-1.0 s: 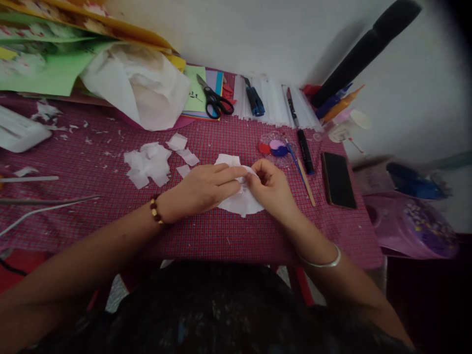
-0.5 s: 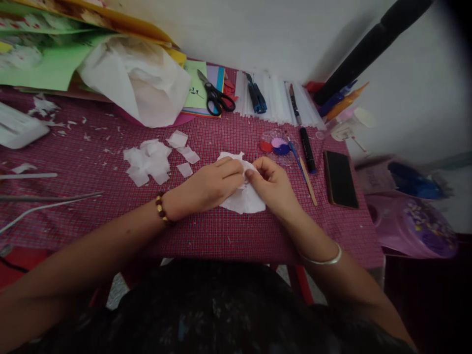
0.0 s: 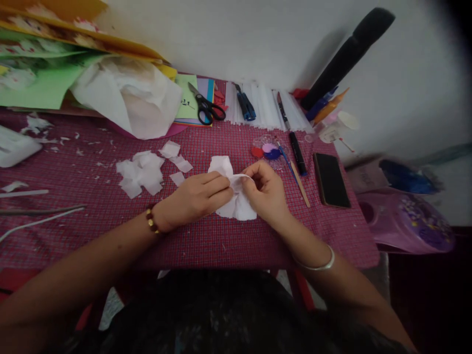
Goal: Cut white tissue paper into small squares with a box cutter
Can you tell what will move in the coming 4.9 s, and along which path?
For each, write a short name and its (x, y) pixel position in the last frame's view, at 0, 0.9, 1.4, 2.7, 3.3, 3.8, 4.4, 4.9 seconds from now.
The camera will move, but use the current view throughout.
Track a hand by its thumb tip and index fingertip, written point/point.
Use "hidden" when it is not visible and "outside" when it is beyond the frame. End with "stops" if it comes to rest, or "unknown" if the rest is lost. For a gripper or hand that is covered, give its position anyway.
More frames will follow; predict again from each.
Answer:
white tissue paper sheet: (235, 196) (247, 183) (245, 193) (242, 187) (245, 189) (240, 194) (240, 195) (241, 181)
left hand: (227, 194)/(229, 197) (230, 175)/(225, 179) (233, 184)/(227, 186) (235, 179)/(241, 153) (235, 179)/(238, 173) (239, 181)/(244, 170) (234, 180)/(233, 182) (224, 170)/(225, 176)
right hand: (241, 181)/(247, 183) (258, 156)/(237, 172) (248, 169)/(247, 171) (237, 181)/(240, 169) (247, 178)/(250, 171) (241, 185)/(244, 180) (243, 184)/(245, 178) (248, 181)/(247, 166)

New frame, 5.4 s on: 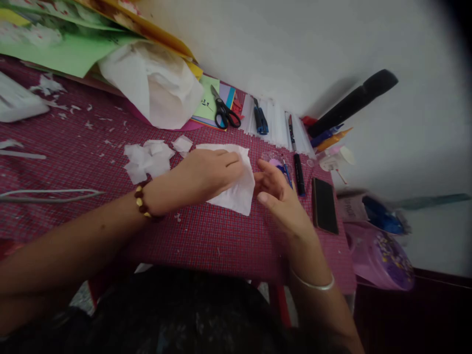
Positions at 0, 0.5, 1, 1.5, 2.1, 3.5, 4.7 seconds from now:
white tissue paper sheet: (236, 187) (236, 198) (234, 205) (241, 193) (236, 203) (221, 192) (229, 194)
left hand: (233, 177)/(232, 177) (226, 188)/(225, 186) (240, 187)/(230, 194) (235, 159)/(235, 161) (236, 180)/(224, 178) (225, 174)/(217, 168) unknown
right hand: (251, 196)/(253, 167) (246, 188)/(251, 194) (244, 189)/(246, 193) (266, 179)/(264, 182) (259, 178)/(260, 182) (250, 180)/(256, 181) (248, 181)/(255, 180)

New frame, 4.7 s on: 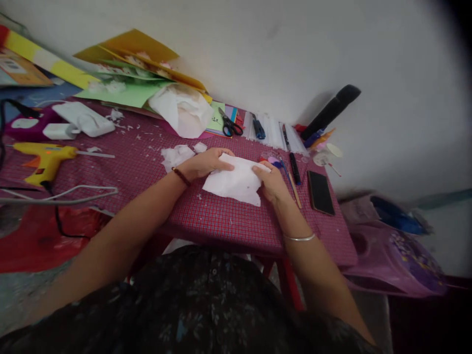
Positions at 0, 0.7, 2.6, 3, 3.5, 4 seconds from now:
white tissue paper sheet: (237, 180) (239, 172) (240, 170) (241, 190) (247, 189) (232, 183)
right hand: (250, 167)/(257, 169) (254, 166)/(263, 169) (256, 164)/(264, 167) (260, 169)/(253, 167) (259, 164)/(261, 171) (247, 168)/(251, 171)

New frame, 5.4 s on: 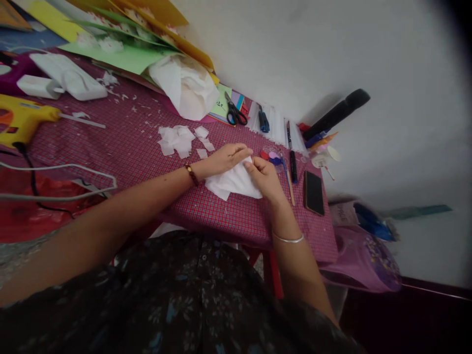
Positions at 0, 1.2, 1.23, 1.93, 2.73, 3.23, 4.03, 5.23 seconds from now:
white tissue paper sheet: (234, 180) (241, 167) (241, 168) (239, 166) (240, 149) (238, 146) (241, 140) (246, 146)
left hand: (251, 151)/(242, 160) (233, 153)/(232, 147) (233, 153)/(233, 146) (233, 143)/(235, 136) (229, 133)/(230, 136) (231, 159)/(235, 148) (232, 140)/(227, 140) (240, 167)/(236, 164)

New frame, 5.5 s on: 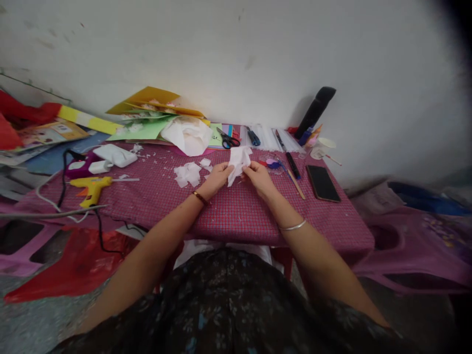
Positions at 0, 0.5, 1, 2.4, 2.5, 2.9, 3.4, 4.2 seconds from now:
white tissue paper sheet: (238, 161) (232, 155) (237, 155) (229, 158) (229, 158) (233, 157) (235, 160) (238, 161)
left hand: (236, 165)/(233, 173) (236, 163)/(230, 165) (241, 173)/(237, 169) (243, 167)/(239, 178) (245, 170)/(239, 178) (244, 174)/(237, 178) (238, 171)/(227, 171) (228, 164)/(220, 161)
right hand: (240, 166)/(245, 170) (242, 160)/(244, 170) (233, 170)/(233, 172) (235, 170)/(242, 171) (236, 169)/(243, 170) (240, 164)/(247, 168) stops

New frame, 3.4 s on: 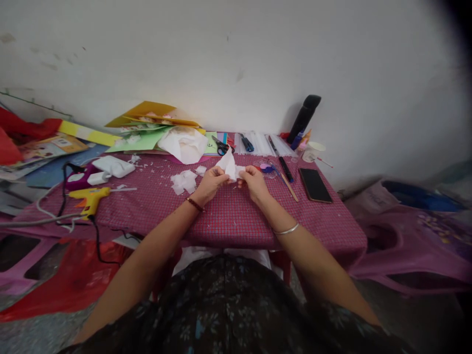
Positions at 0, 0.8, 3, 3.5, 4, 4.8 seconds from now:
white tissue paper sheet: (229, 166) (232, 167) (242, 167) (238, 172) stops
left hand: (232, 176)/(222, 177) (223, 171)/(215, 168) (235, 167)/(235, 164) (236, 171)/(237, 166) (234, 173)/(233, 169) (234, 168)/(232, 171)
right hand: (239, 172)/(243, 173) (236, 171)/(240, 171) (245, 165)/(247, 164) (244, 168)/(245, 165) unknown

